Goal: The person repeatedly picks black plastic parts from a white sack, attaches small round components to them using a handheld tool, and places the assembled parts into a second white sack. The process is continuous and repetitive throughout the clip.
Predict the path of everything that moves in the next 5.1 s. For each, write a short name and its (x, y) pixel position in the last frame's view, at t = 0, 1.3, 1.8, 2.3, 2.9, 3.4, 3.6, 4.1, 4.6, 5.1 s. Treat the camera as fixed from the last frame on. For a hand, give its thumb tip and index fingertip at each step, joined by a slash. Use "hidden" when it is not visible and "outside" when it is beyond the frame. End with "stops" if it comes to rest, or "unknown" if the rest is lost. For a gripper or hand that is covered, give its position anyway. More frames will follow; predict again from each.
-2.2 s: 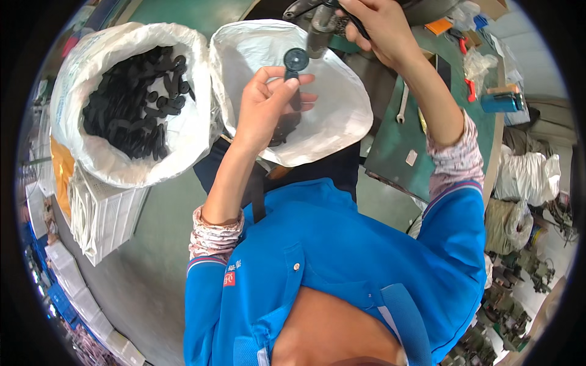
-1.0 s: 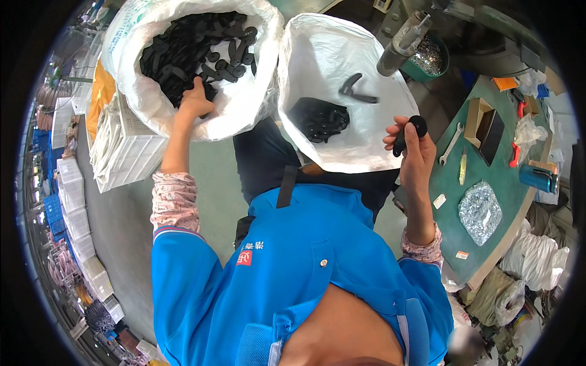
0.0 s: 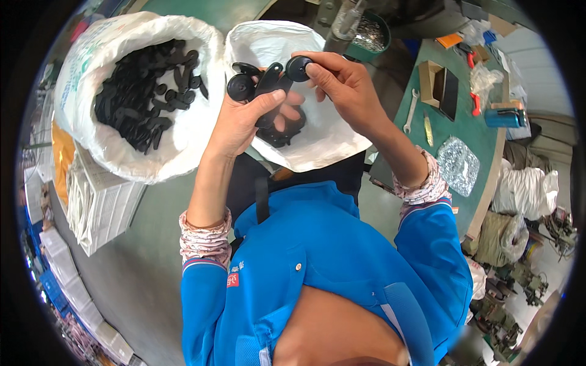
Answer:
white woven sack: (295, 96) (295, 96) (295, 96) (295, 96) (302, 84) (300, 78) (295, 82) stops
bunch of black plastic arms: (259, 90) (292, 104) hidden hidden hidden hidden hidden hidden hidden hidden
black plastic hinged arm pair: hidden hidden (363, 24) (343, 14) hidden hidden hidden hidden hidden hidden
black plastic arm with round head: hidden hidden (291, 114) (323, 103) hidden hidden hidden (410, 102) (407, 103) (398, 104)
left hand: (281, 90)/(285, 75) (294, 77)/(320, 86) (306, 101)/(315, 93) (331, 125)/(316, 77) (310, 154)/(319, 148) (239, 103)/(236, 92) (187, 92)/(154, 86) (212, 84)/(201, 47) (199, 96)/(205, 67) (182, 91)/(177, 62)
right hand: (311, 67)/(295, 57) (335, 131)/(313, 108) outside (333, 104)/(323, 96) (378, 92)/(384, 97) (380, 83)/(382, 93) (386, 87)/(384, 96) (404, 98)/(399, 96) (399, 98)/(395, 93) (389, 100)/(385, 94)

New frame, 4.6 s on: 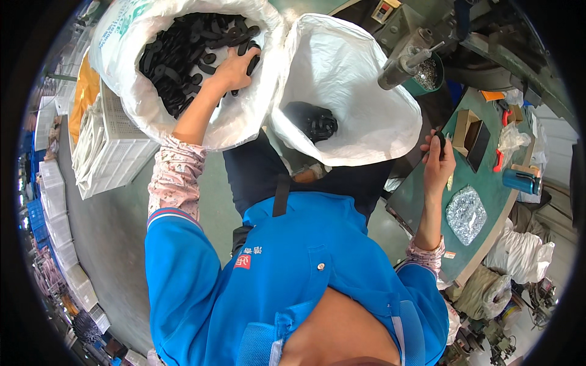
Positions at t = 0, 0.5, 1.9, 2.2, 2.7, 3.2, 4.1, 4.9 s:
black plastic arm with round head: (440, 145) (433, 144) (415, 161) (406, 151) (375, 92) (440, 84) (404, 56) hidden
bunch of black plastic arms: hidden hidden (245, 66) (215, 80) (337, 124) (356, 115) (329, 82) (228, 48)
left hand: (243, 77)/(257, 51) (229, 67)/(231, 37) (249, 84)/(248, 57) (225, 86)/(221, 61) (322, 133)/(352, 109) (365, 138)/(370, 82) (336, 73)/(334, 53) (226, 29)/(226, 34)
right hand: (435, 139)/(432, 132) (426, 138)/(424, 131) (412, 155)/(409, 146) (409, 146)/(398, 133) (382, 84)/(363, 71) (449, 77)/(439, 59) (398, 85)/(381, 76) (362, 114)/(364, 113)

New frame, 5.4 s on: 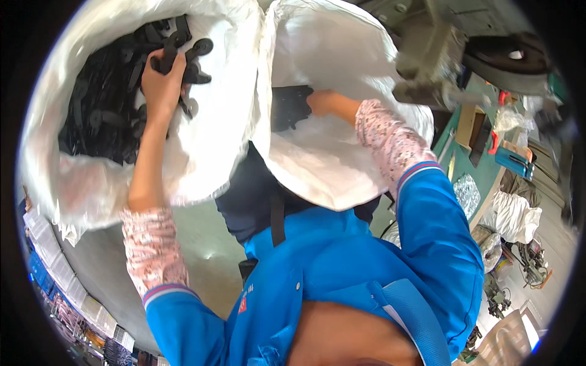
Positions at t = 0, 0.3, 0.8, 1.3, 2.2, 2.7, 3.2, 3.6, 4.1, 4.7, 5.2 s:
bunch of black plastic arms: (179, 60) (185, 134) hidden hidden (170, 57) (303, 125) (320, 133) (336, 120) (330, 118) (336, 137) (333, 107)
black plastic hinged arm pair: hidden hidden hidden hidden (321, 39) (362, 113) (469, 62) (461, 65) hidden hidden hidden
black plastic hinged arm pair: hidden hidden hidden hidden hidden hidden hidden hidden (400, 147) (479, 102) (480, 84)
left hand: (184, 52)/(174, 56) (175, 112)/(162, 104) (187, 129)/(177, 124) (197, 121)/(187, 116) (177, 48)/(168, 51) (326, 118)/(311, 99) (343, 100)/(338, 100) (357, 104)/(355, 95) (348, 87)/(345, 92) (343, 89)/(360, 100) (329, 74)/(348, 67)
right hand: (320, 111)/(318, 109) (304, 118)/(303, 115) (298, 93)/(298, 89) (301, 88)/(302, 84) (323, 47)/(321, 40) (370, 119)/(355, 82) (496, 55)/(480, 52) (451, 95)/(432, 79) (391, 163)/(389, 133) (496, 114)/(491, 88) (503, 55)/(482, 51)

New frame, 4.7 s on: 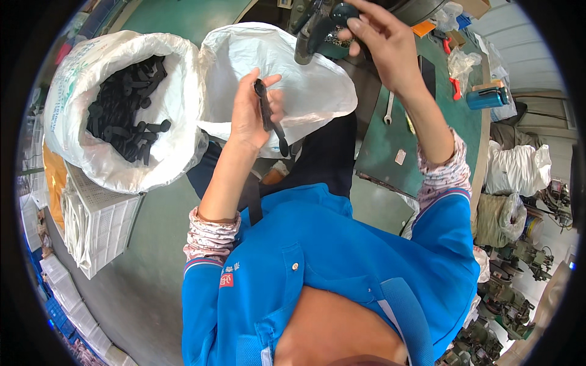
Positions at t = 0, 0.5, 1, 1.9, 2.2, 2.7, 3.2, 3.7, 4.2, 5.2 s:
bunch of black plastic arms: (268, 112) (258, 91) (262, 82) hidden hidden hidden hidden hidden hidden hidden
black plastic hinged arm pair: (337, 20) (337, 11) (301, 17) hidden hidden hidden hidden hidden hidden hidden
black plastic hinged arm pair: hidden hidden hidden (309, 66) (319, 4) (316, 15) hidden hidden hidden hidden
left hand: (253, 72)/(280, 80) (244, 68)/(258, 60) (248, 58)/(257, 48) (298, 71)/(299, 53) (315, 106)/(312, 80) (298, 140)/(307, 132) (310, 148)/(318, 141) (211, 109)/(212, 97) (163, 62)/(134, 55) (164, 92)/(158, 71)
right hand: (350, 16)/(341, 6) outside (309, 93)/(300, 100) (318, 66)/(309, 54) outside (339, 19)/(332, 19) (299, 100)/(293, 76) (297, 101)/(294, 82) (303, 137)/(297, 123) (279, 166)/(270, 153)

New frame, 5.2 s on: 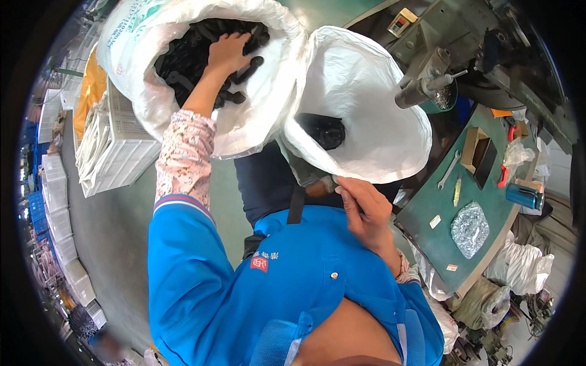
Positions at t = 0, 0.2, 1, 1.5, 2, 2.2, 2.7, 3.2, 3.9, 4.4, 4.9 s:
bunch of black plastic arms: hidden hidden (246, 58) (262, 72) (258, 82) (218, 84) (207, 86) (306, 112) (347, 125) (357, 138) (367, 161)
black plastic hinged arm pair: hidden hidden hidden hidden hidden hidden hidden (403, 117) (456, 100) (452, 79) (428, 73)
black plastic arm with round head: hidden hidden hidden hidden hidden hidden hidden hidden (352, 80) (369, 92) (394, 126)
left hand: (244, 57)/(247, 33) (245, 72)/(253, 41) (245, 69)/(244, 46) (258, 90)/(260, 63) (254, 107)/(256, 84) (229, 74)/(219, 64) (187, 80)/(207, 59) (281, 94)/(322, 77) (331, 105)/(365, 93) (363, 126)/(376, 107) (381, 157)/(391, 143)
right hand: (344, 193)/(343, 179) (341, 197)/(337, 185) (339, 202)/(337, 189) (333, 201)/(328, 188) (339, 204)/(336, 190) (334, 204)/(330, 192) (346, 139)/(342, 122) (397, 122)/(386, 108) (467, 97)/(461, 78) (465, 53)/(454, 60) (402, 138)/(408, 121)

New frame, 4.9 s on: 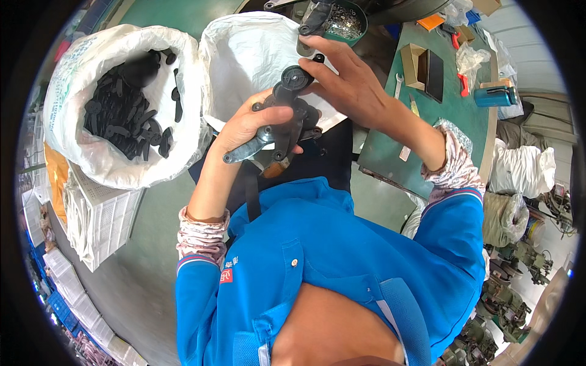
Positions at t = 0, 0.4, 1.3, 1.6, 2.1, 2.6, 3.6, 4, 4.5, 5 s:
bunch of black plastic arms: (284, 119) (279, 115) (274, 98) (289, 102) (283, 111) (274, 88) (297, 103) (299, 100) (285, 88) (294, 88)
black plastic arm with round head: (299, 75) (327, 63) (331, 11) (314, 14) hidden hidden hidden hidden hidden hidden
black plastic arm with round head: hidden (288, 76) (287, 65) (314, 53) (317, 75) (358, 10) hidden hidden hidden hidden
black plastic hinged arm pair: hidden hidden hidden hidden hidden hidden (340, 78) (334, 46) (328, 4) (324, 15)
left hand: (290, 109)/(306, 93) (291, 107)/(299, 88) (275, 77)/(288, 70) (291, 81)/(301, 77) (272, 77)/(297, 82) (265, 56)/(273, 66) (287, 71)/(312, 77) (282, 79)/(295, 80) (282, 87)/(283, 73) (298, 87)/(300, 71)
right hand: (316, 83)/(309, 64) (335, 70)/(316, 58) (337, 13)/(326, 22) (324, 48)/(315, 46) (319, 70)/(301, 68) outside (346, 66)/(315, 54) (346, 37)/(333, 31) outside (333, 80)/(319, 64)

